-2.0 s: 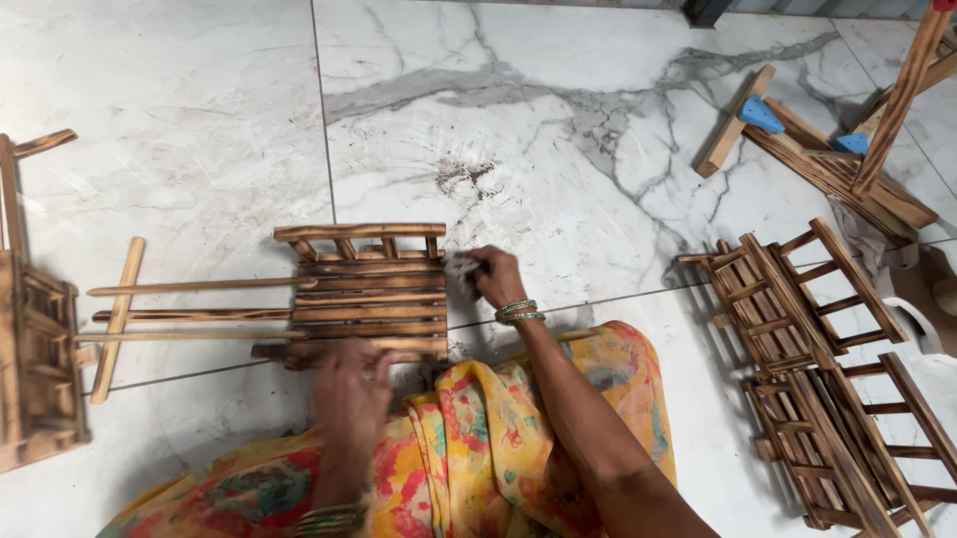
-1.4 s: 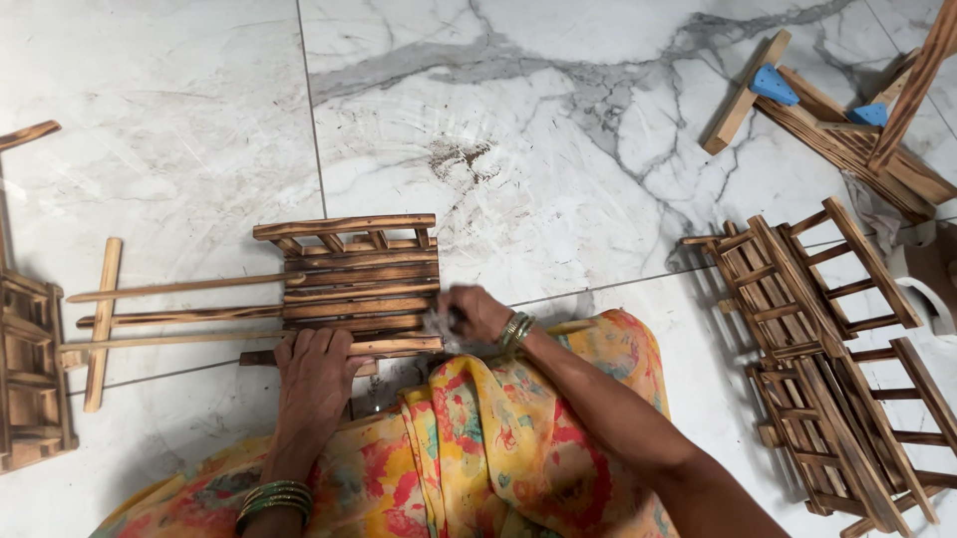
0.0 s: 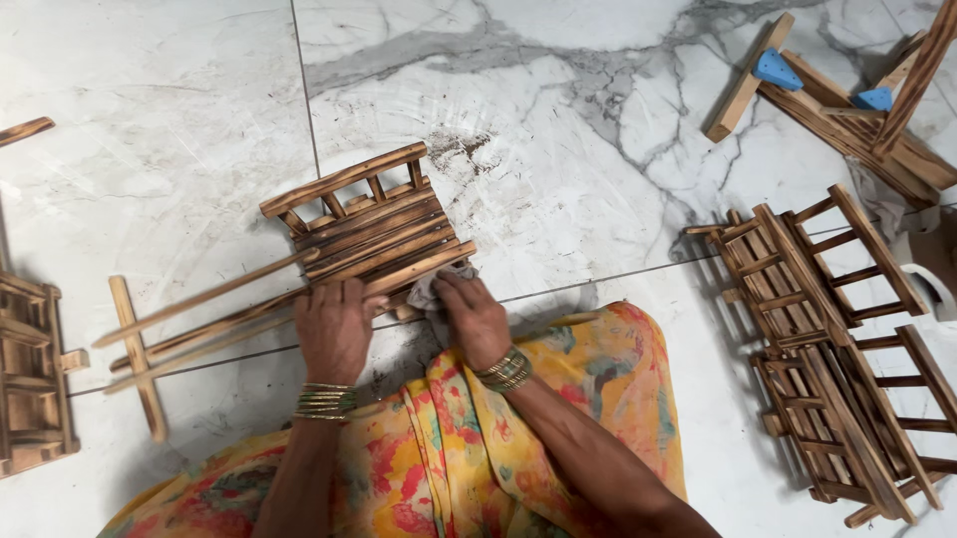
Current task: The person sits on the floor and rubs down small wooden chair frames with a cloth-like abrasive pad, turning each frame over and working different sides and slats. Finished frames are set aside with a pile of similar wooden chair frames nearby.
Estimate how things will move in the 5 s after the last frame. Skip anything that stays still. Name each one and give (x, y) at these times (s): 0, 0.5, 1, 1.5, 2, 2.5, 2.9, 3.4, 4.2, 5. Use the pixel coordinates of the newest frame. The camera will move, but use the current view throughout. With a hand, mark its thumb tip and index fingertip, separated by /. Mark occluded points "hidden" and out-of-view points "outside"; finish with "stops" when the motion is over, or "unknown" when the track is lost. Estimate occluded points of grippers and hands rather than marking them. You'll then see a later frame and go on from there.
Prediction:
slatted wooden cart frame with long shafts: (362, 247) (365, 245) (372, 238) (372, 240) (368, 238) (368, 239) (371, 242) (374, 245) (385, 249) (387, 253)
grey cloth: (434, 287) (452, 283) (444, 295) (436, 309) (434, 298) (433, 289) (439, 294) (446, 301) (414, 334) (419, 340)
left hand: (384, 299)/(357, 296) (404, 304)/(381, 303) (407, 301)/(386, 298) (411, 299)/(390, 300) (404, 299)/(385, 293) (365, 303)/(357, 287) (380, 295)/(366, 285) (380, 302)/(365, 294) (377, 297)/(363, 288) (387, 299)/(375, 284)
right hand: (453, 303)/(441, 281) (447, 299)/(444, 283) (432, 319)/(422, 296) (449, 305)/(447, 287) (405, 363)/(398, 348) (445, 293)/(446, 284) (386, 358)/(381, 350) (465, 265)/(444, 269) (412, 312)/(398, 302) (399, 339)/(403, 328)

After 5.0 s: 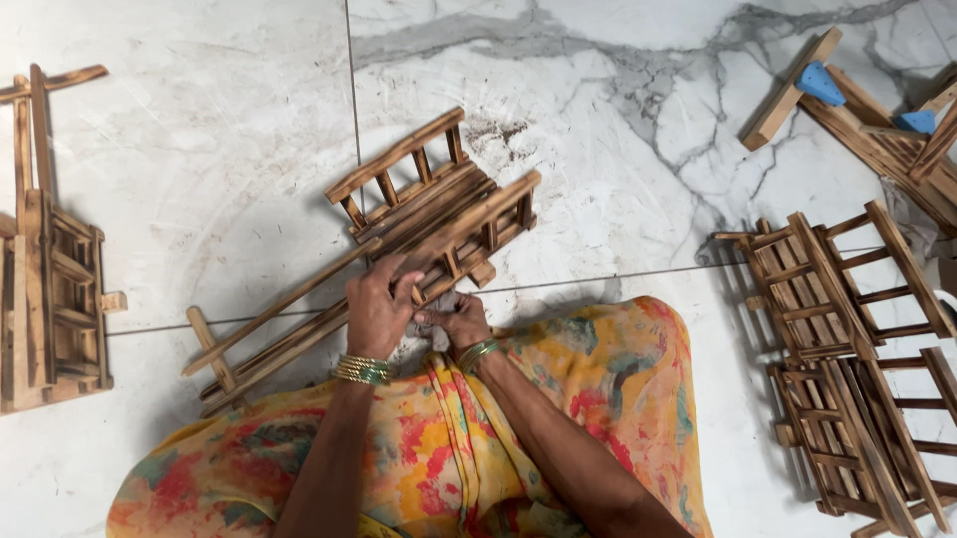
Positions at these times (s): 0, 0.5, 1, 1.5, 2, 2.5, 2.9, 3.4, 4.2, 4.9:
slatted wooden cart frame with long shafts: (419, 229) (427, 218) (426, 215) (433, 217) (478, 188) (517, 186) (513, 178) (522, 192) stops
grey cloth: (440, 318) (440, 285) (440, 323) (412, 286) (462, 248) (557, 239) (479, 226) (370, 338) (396, 321) (464, 231)
left hand: (416, 273)/(405, 257) (419, 275)/(407, 259) (417, 281)/(404, 264) (413, 292)/(406, 272) (299, 314)/(217, 326) (345, 302)/(337, 309) (349, 291)/(361, 299) (353, 294)/(362, 300) (357, 293)/(368, 299) (363, 297)/(372, 300)
right hand: (420, 316)/(425, 305) (451, 300)/(442, 273) (454, 325)/(436, 311) (442, 300)/(420, 264) (489, 244)/(468, 228) (556, 237)/(551, 220) (498, 239)/(489, 216) (391, 358)/(365, 320) (436, 324)/(403, 296) (472, 228)/(466, 230)

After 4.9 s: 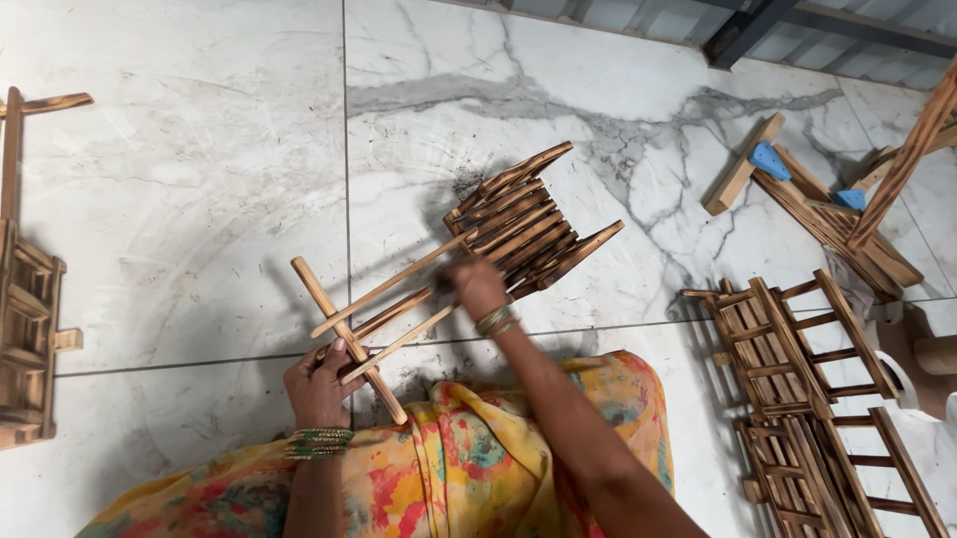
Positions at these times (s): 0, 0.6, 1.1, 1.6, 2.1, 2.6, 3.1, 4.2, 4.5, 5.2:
grey cloth: (446, 276) (456, 277) (447, 247) (350, 274) (350, 305) (316, 265) (329, 316) (375, 337) (428, 310) (468, 332)
left hand: (340, 341)/(349, 344) (340, 340)/(351, 344) (340, 344)/(348, 345) (342, 337)/(347, 339) (374, 343)/(368, 336) (377, 341)/(367, 336) (374, 336)/(366, 330) (315, 320)/(347, 323) (316, 325)/(351, 326) (330, 334)/(351, 339)
right hand: (453, 273)/(447, 275) (459, 278)/(446, 273) (465, 239)/(446, 228) (379, 271)/(343, 255) (371, 295)/(345, 306) (321, 271)/(304, 270) (354, 327)/(331, 324) (405, 345)/(366, 329) (440, 313)/(427, 308) (479, 311)/(467, 317)

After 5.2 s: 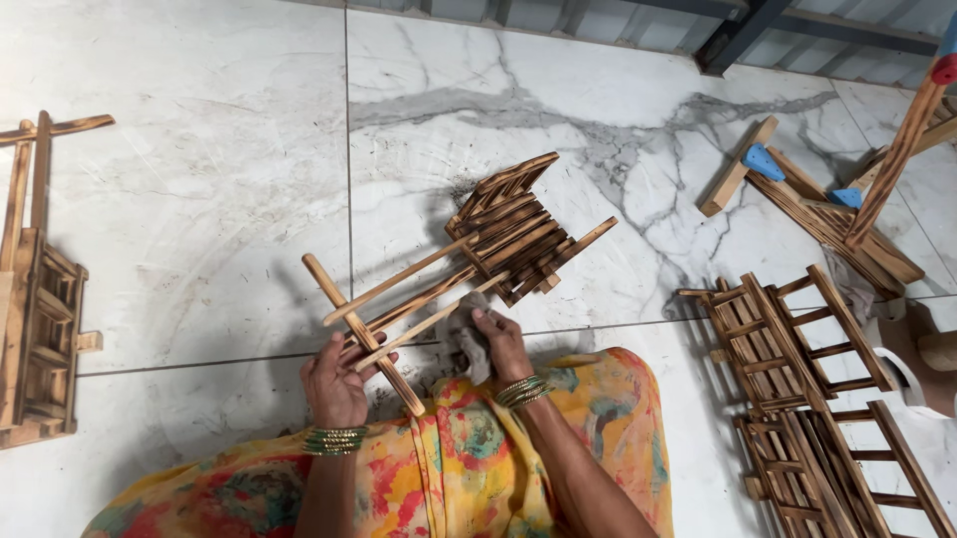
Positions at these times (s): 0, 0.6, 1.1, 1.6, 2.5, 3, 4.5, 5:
slatted wooden cart frame with long shafts: (505, 247) (404, 189) (413, 186) (410, 179) (324, 270) (299, 294) (308, 292) (352, 292)
grey cloth: (468, 333) (436, 365) (494, 329) (525, 306) (534, 297) (505, 257) (526, 256) (413, 297)
left hand: (333, 335)/(354, 340) (358, 356)/(365, 346) (475, 408)/(460, 407) (296, 251)/(291, 183) (298, 328)/(284, 299) (308, 362)/(272, 345) (339, 343)/(299, 331) (382, 349)/(330, 335)
right hand: (478, 313)/(467, 318) (466, 340)/(442, 338) (471, 328)/(465, 327) (505, 316)/(505, 311) (535, 264)/(521, 284) (523, 242)/(499, 255) (549, 254)/(523, 265) (420, 297)/(401, 293)

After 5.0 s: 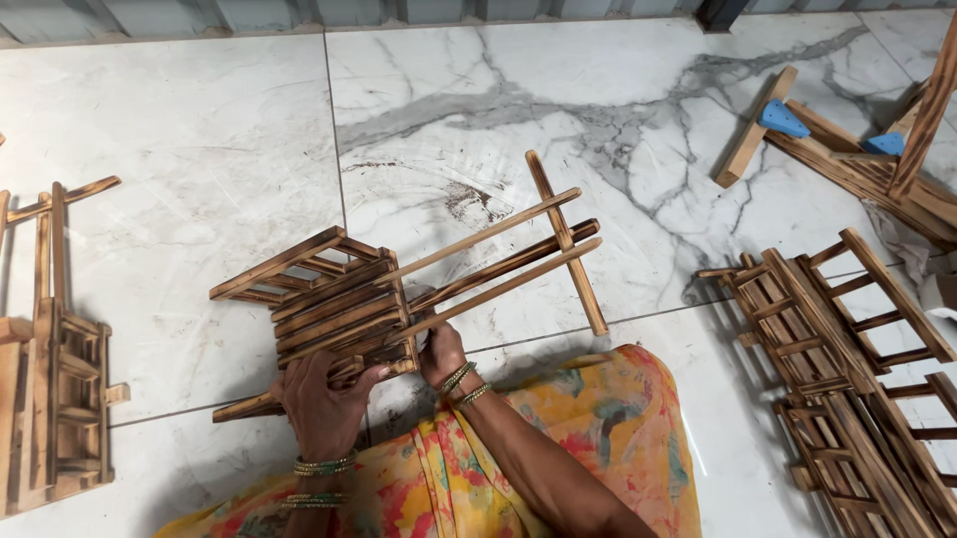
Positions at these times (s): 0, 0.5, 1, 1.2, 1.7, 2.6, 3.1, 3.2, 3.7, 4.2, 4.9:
grey cloth: (423, 311) (491, 240) (489, 308) (449, 295) (421, 329) (408, 303) (400, 326) (398, 333) (389, 394) (387, 366) (398, 298)
left hand: (388, 372)/(336, 363) (391, 364)/(349, 363) (322, 344)/(304, 357) (258, 356)/(270, 384) (247, 356)/(255, 382) (266, 355)/(278, 382) (270, 351)/(280, 380) (265, 354)/(274, 387) (256, 352)/(270, 388) (258, 357)/(270, 386) (252, 357)/(257, 390)
right hand: (430, 310)/(411, 308) (530, 234)/(496, 212) (486, 311)/(490, 303) (447, 294)/(454, 271) (445, 320)/(442, 312) (420, 314)/(404, 305) (394, 360)/(393, 348) (400, 372)/(390, 339) (398, 404)/(391, 390) (394, 382)/(380, 371) (413, 306)/(389, 299)

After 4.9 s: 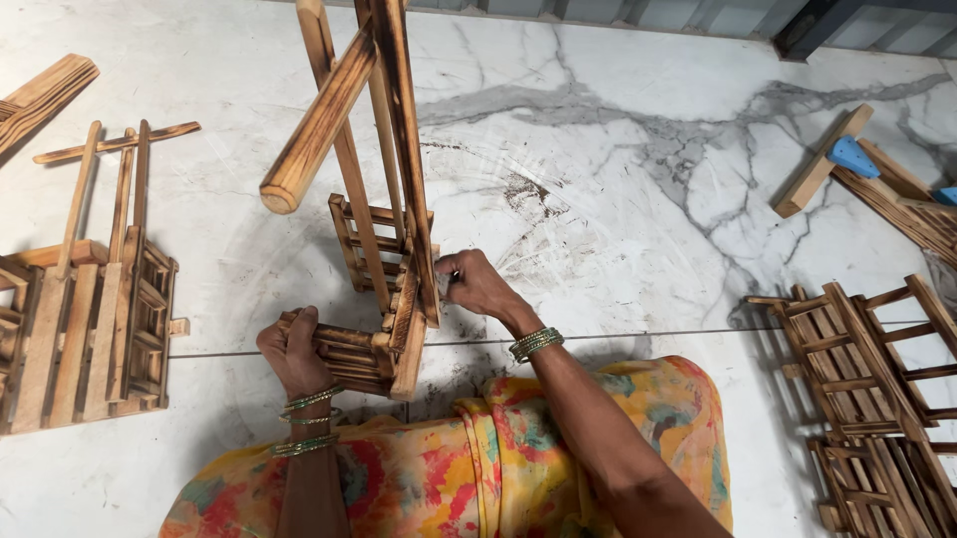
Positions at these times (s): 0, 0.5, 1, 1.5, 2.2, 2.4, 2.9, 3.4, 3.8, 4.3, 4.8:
slatted wooden cart frame with long shafts: (398, 299) (397, 301) (369, 297) (378, 295) (367, 284) (357, 283) (374, 309) (347, 275) (346, 272) (374, 261) (367, 291)
grey cloth: (446, 278) (459, 244) (448, 270) (488, 241) (467, 242) (451, 283) (593, 234) (491, 328) (493, 335) (549, 309) (525, 318)
left hand: (308, 312)/(309, 344) (304, 313)/(307, 340) (251, 328)/(259, 331) (255, 324)/(259, 337) (245, 325)/(251, 338) (238, 330)/(253, 348) (243, 324)/(252, 323) (235, 328)/(256, 346) (224, 324)/(246, 343) (411, 324)/(384, 317) (440, 335)/(420, 330)
right hand: (459, 288)/(436, 278) (485, 243)/(479, 241) (455, 298)/(449, 292) (505, 255)/(498, 256) (489, 257)/(485, 255) (454, 306)/(457, 293) (592, 256)/(589, 250) (471, 336)/(467, 330) (520, 341)/(519, 354) (573, 316)/(566, 319) (569, 315)/(551, 307)

